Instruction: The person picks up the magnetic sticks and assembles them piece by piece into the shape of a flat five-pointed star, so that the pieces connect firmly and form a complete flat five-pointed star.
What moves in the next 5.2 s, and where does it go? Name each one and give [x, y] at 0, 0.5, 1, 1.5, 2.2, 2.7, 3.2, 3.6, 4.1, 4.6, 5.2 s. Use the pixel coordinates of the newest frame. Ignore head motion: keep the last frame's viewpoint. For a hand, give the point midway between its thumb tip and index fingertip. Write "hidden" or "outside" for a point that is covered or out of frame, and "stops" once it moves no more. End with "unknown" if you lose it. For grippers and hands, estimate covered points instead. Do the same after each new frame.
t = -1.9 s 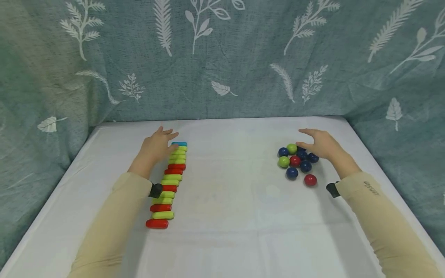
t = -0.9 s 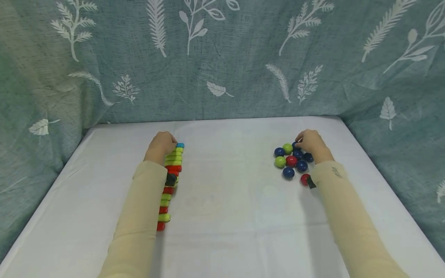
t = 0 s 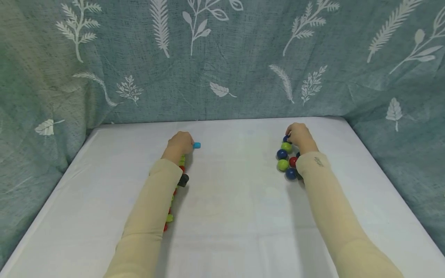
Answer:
light blue magnetic stick: [195, 145] [199, 147] [203, 153] [205, 156] [209, 163] [218, 164] [223, 165] [224, 166] [225, 166] [221, 169] [218, 174]
dark blue magnetic ball: [286, 140] [275, 143] [269, 148] [262, 155] [256, 163] [247, 165] [238, 165] [236, 165] [236, 166] [230, 163] [228, 164]
left hand: [186, 145] [188, 147] [193, 152] [195, 156] [199, 163] [208, 163] [213, 164] [214, 164] [217, 162] stops
right hand: [277, 138] [266, 140] [259, 146] [252, 153] [246, 160] [239, 161] [231, 161] [229, 161] [229, 161] [243, 150] [253, 151]

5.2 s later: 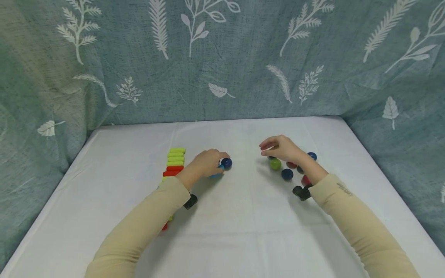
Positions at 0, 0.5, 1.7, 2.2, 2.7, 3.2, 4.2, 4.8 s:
light blue magnetic stick: [217, 173] [215, 175] [228, 177] [232, 179] [234, 180] [235, 180] [234, 178] [239, 176]
dark blue magnetic ball: [227, 164] [226, 163] [236, 166] [236, 167] [237, 168] [236, 167] [231, 165] [231, 165]
lime green magnetic stick: [177, 150] [177, 150] [177, 150] [177, 150] [180, 150] [191, 147] [220, 167] [223, 169]
left hand: [218, 164] [219, 164] [203, 149] [172, 146] [170, 147] [182, 144] [211, 166] [219, 163]
right hand: [251, 150] [249, 155] [228, 163] [228, 163] [229, 163] [229, 163] [224, 162] [226, 160]

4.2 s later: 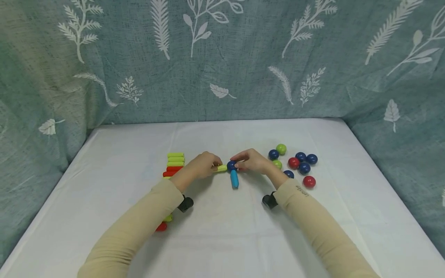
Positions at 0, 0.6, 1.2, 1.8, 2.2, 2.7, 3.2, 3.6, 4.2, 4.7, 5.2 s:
light blue magnetic stick: [234, 179] [239, 178] [238, 177] [236, 171] [235, 171] [235, 169] [235, 168] [235, 168] [228, 168] [224, 174] [224, 177]
dark blue magnetic ball: [232, 166] [231, 166] [228, 167] [224, 168] [224, 168] [223, 168] [223, 168] [222, 169] [220, 176] [223, 189] [225, 192]
lime green magnetic stick: [220, 168] [223, 170] [218, 180] [218, 181] [217, 182] [218, 182] [219, 181] [219, 184] [224, 191] [236, 194] [239, 194]
green magnetic ball: [281, 149] [281, 149] [281, 149] [281, 149] [273, 144] [252, 154] [248, 167] [247, 166] [237, 161] [224, 162] [221, 165]
left hand: [212, 167] [220, 164] [220, 168] [217, 167] [217, 167] [216, 166] [216, 166] [215, 169] [212, 177] [216, 184] [217, 185]
right hand: [224, 162] [227, 161] [249, 143] [272, 147] [264, 143] [244, 151] [241, 164] [240, 161] [233, 161] [229, 191] [232, 194]

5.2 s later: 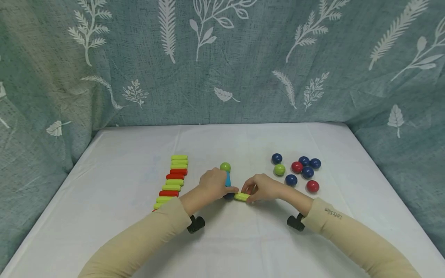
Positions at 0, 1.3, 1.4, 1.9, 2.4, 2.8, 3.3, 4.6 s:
lime green magnetic stick: [179, 158] [193, 149] [204, 148] [229, 160] [229, 162] [229, 162] [231, 162] [232, 164]
dark blue magnetic ball: [277, 158] [277, 158] [277, 158] [277, 158] [277, 158] [277, 158] hidden [247, 157]
left hand: [221, 188] [184, 149] [194, 149] [218, 161] [219, 165] stops
right hand: [236, 196] [235, 198] [234, 198] [234, 199] [234, 199] [236, 197] [253, 160] [238, 153]

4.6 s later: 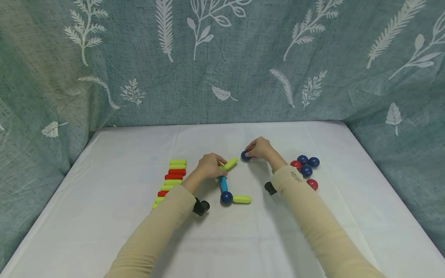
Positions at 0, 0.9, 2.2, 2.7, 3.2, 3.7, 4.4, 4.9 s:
light blue magnetic stick: [224, 184] [224, 184] [237, 195] stops
dark blue magnetic ball: [226, 198] [226, 198] [251, 198] [253, 190] stops
lime green magnetic stick: [242, 199] [242, 199] [256, 188] [252, 178] stops
green magnetic ball: [222, 171] [222, 170] [223, 191] [223, 197] stops
lime green magnetic stick: [231, 164] [231, 163] [219, 177] [220, 182] stops
dark blue magnetic ball: [245, 156] [239, 155] [216, 166] [216, 171] stops
lime green magnetic stick: [178, 162] [178, 162] [178, 162] [178, 162] [178, 162] [181, 158] [224, 159] [225, 159]
left hand: [218, 167] [217, 169] [216, 188] [209, 184] [169, 157] [172, 157] [213, 159] [215, 162]
right hand: [237, 152] [233, 154] [240, 196] [244, 189] stops

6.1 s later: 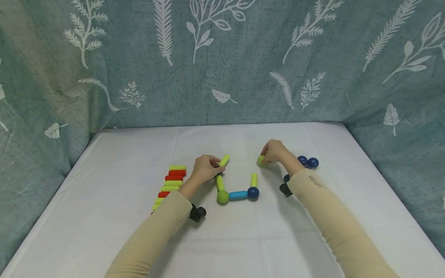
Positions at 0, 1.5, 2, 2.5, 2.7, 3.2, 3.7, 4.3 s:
light blue magnetic stick: [238, 195] [238, 195] [238, 195] [246, 195] [253, 190] [257, 184] stops
dark blue magnetic ball: [253, 193] [253, 193] [253, 193] [258, 187] [260, 179] [258, 171] stops
lime green magnetic stick: [254, 180] [254, 180] [254, 180] [254, 176] [252, 171] [246, 167] stops
green magnetic ball: [222, 197] [222, 197] [222, 197] [233, 202] [243, 202] [256, 199] stops
lime green magnetic stick: [220, 184] [220, 184] [220, 184] [224, 189] [231, 193] [241, 198] stops
dark blue magnetic ball: [218, 173] hidden hidden [216, 176] [218, 183] [227, 197] stops
lime green magnetic stick: [224, 161] [228, 165] [229, 165] [225, 168] [222, 172] [222, 183] [222, 187] [222, 187]
green magnetic ball: [262, 161] [238, 158] [238, 159] [231, 159] [224, 162] [219, 173] stops
left hand: [214, 164] [216, 166] [215, 168] [214, 175] [214, 183] [219, 196] [206, 182] [170, 167]
right hand: [252, 159] [230, 157] [239, 177] [247, 186] [249, 179] [248, 170] stops

